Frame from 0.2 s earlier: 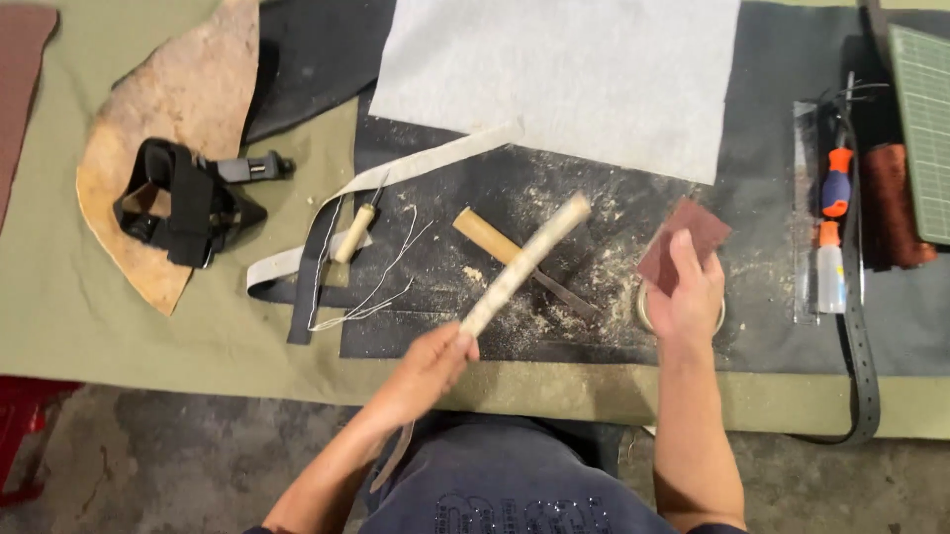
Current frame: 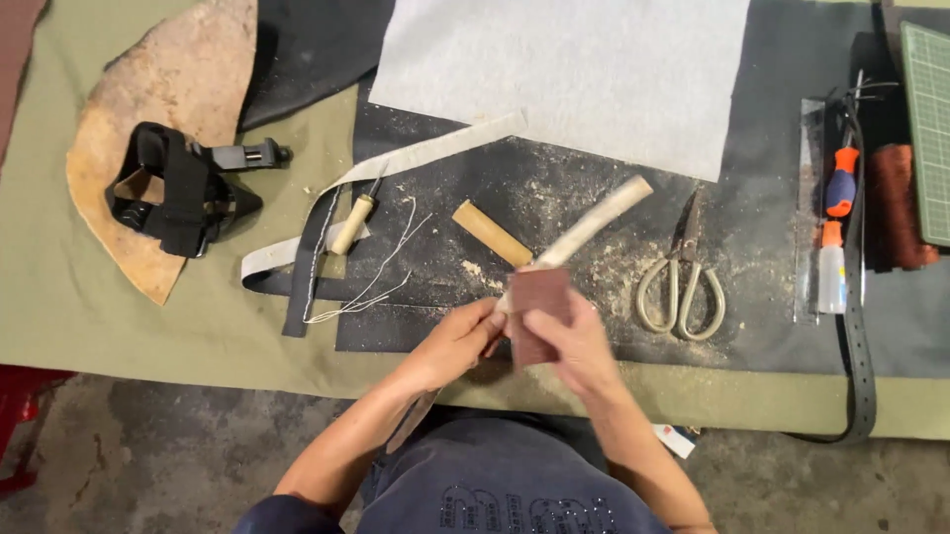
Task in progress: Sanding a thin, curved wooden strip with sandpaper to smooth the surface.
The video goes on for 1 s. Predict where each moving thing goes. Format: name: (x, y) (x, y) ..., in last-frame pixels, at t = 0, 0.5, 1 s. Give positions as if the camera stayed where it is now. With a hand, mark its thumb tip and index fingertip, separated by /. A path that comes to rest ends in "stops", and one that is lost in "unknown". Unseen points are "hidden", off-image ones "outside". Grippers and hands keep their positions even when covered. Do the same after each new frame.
thin curved wooden strip: (503, 304) (464, 305) (477, 280)
reddish-brown sandpaper: (539, 314) (638, 215) (502, 237)
left hand: (500, 314)/(507, 334) (454, 315)/(470, 336) (484, 270)/(495, 280)
right hand: (512, 318)/(528, 284) (631, 201)/(650, 190) (493, 247)/(516, 210)

